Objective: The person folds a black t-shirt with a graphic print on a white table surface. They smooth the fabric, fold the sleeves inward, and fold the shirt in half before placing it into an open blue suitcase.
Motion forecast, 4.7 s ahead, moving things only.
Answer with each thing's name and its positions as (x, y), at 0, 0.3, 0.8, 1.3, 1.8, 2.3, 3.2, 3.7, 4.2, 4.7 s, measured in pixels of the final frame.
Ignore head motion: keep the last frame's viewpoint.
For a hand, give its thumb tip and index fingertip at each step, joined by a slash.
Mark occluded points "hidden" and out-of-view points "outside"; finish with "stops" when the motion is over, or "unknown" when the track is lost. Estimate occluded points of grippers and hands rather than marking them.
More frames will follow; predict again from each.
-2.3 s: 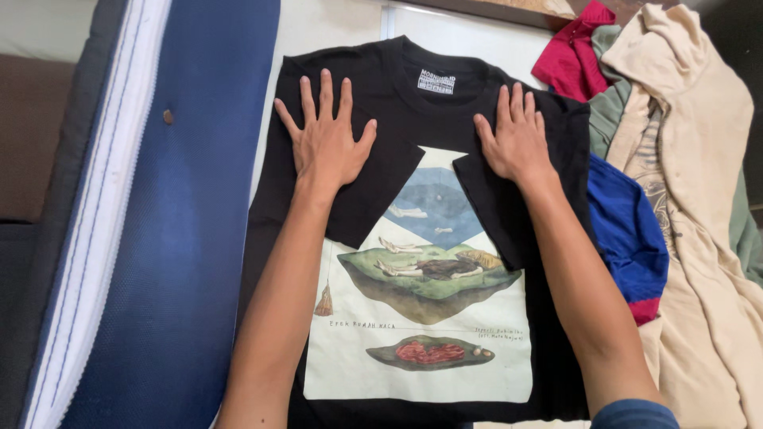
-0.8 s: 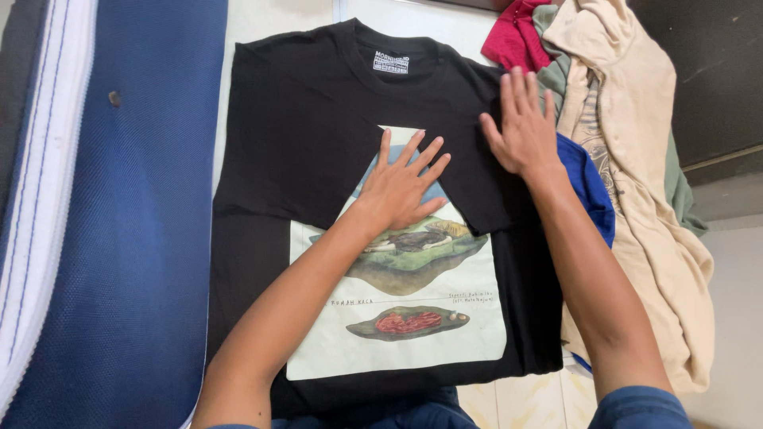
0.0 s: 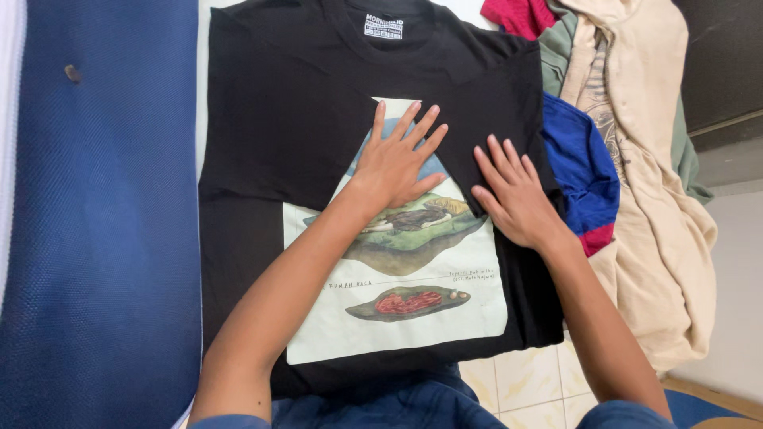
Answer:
black t-shirt with graphic print: (379, 200) (380, 198) (384, 196) (396, 196) (401, 195) (388, 191) (381, 190) (373, 201) (387, 202) (379, 200)
left hand: (441, 178)/(443, 127) (418, 144)/(438, 122) (364, 113)/(356, 69) (368, 126)/(370, 88) (367, 96)/(307, 44) (314, 74)/(250, 26) (306, 70)/(241, 21) (355, 126)/(313, 70) (346, 383)/(361, 361) (306, 403)/(316, 370)
right hand: (472, 195)/(476, 152) (487, 223)/(484, 210) (479, 219)/(486, 216) (319, 215)/(325, 200) (367, 168)/(368, 141) (453, 127)/(470, 84) (459, 164)/(476, 116) (544, 261)/(566, 234) (554, 345)/(572, 336) (587, 328)/(590, 322)

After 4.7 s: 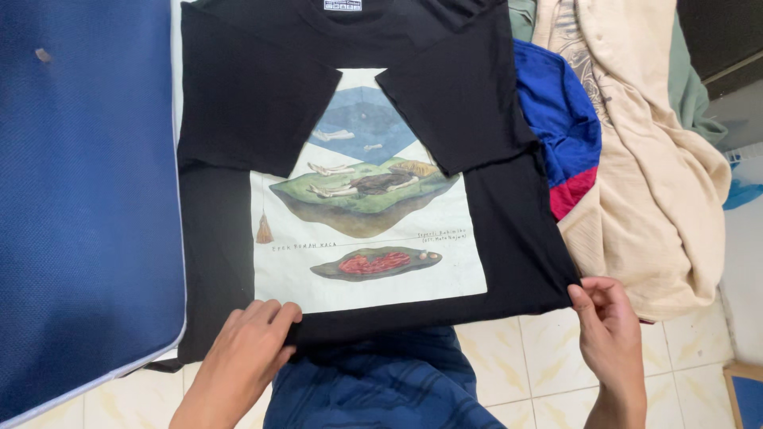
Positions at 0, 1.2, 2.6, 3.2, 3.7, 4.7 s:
black t-shirt with graphic print: (364, 167) (381, 118) (364, 128) (364, 127) (363, 127) (371, 129)
left hand: (288, 352)/(297, 320) (250, 103)/(234, 82) (362, 155)/(345, 109) (361, 155)/(344, 109) (379, 169)/(381, 138) (277, 162)/(290, 130)
right hand: (576, 289)/(581, 284) (554, 100)/(556, 96) (522, 202)/(532, 187) (517, 203)/(540, 186) (524, 208)/(536, 192) (609, 139)/(601, 128)

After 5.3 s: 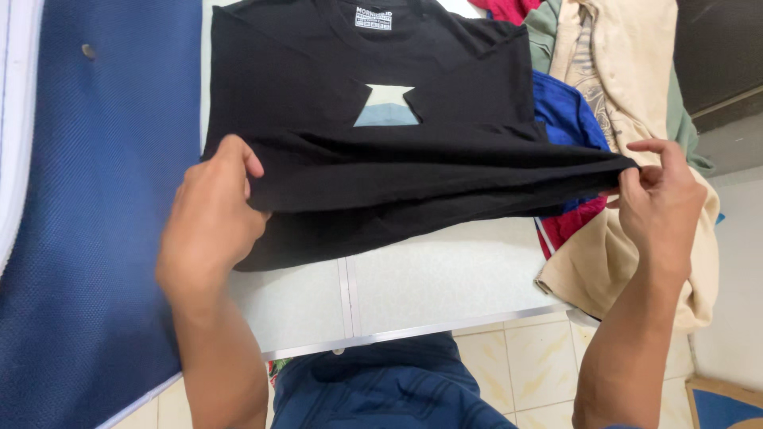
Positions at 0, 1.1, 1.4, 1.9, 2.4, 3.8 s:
black t-shirt with graphic print: (381, 141) (384, 126) (386, 122) (383, 122) (380, 117) (381, 133)
left hand: (244, 205)/(243, 174) (194, 116)/(199, 98) (272, 124)/(245, 82) (289, 140)/(287, 114) (361, 162)/(350, 140) (305, 210)/(289, 173)
right hand: (631, 168)/(631, 150) (605, 157)/(603, 141) (559, 142)/(569, 130) (530, 157)/(527, 117) (457, 158)/(459, 144) (547, 223)/(557, 197)

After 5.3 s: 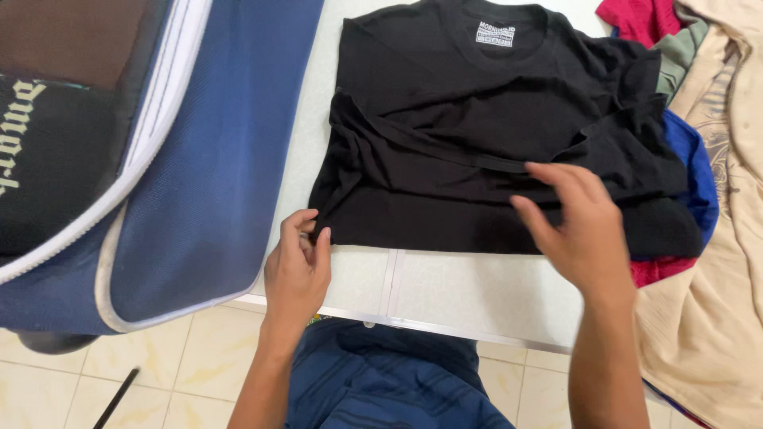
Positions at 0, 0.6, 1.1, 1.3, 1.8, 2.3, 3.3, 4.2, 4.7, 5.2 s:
black t-shirt with graphic print: (495, 145) (485, 145) (460, 134) (450, 126) (447, 124) (452, 128) (447, 123) (441, 123) (463, 135) (468, 147)
left hand: (324, 233)/(311, 211) (318, 234)/(307, 217) (315, 234)/(296, 214) (313, 233)/(297, 214) (313, 237)/(295, 216) (313, 239)/(294, 223) (301, 225)/(276, 213) (368, 213)/(353, 166) (367, 229)/(346, 175) (525, 241)/(537, 191)
right hand: (518, 203)/(535, 169) (349, 68)/(363, 51) (357, 14)/outside (353, 8)/(364, 10) (340, 6)/(349, 4) outside/(379, 7) outside outside (480, 207)/(493, 147) (634, 103)/(653, 87)

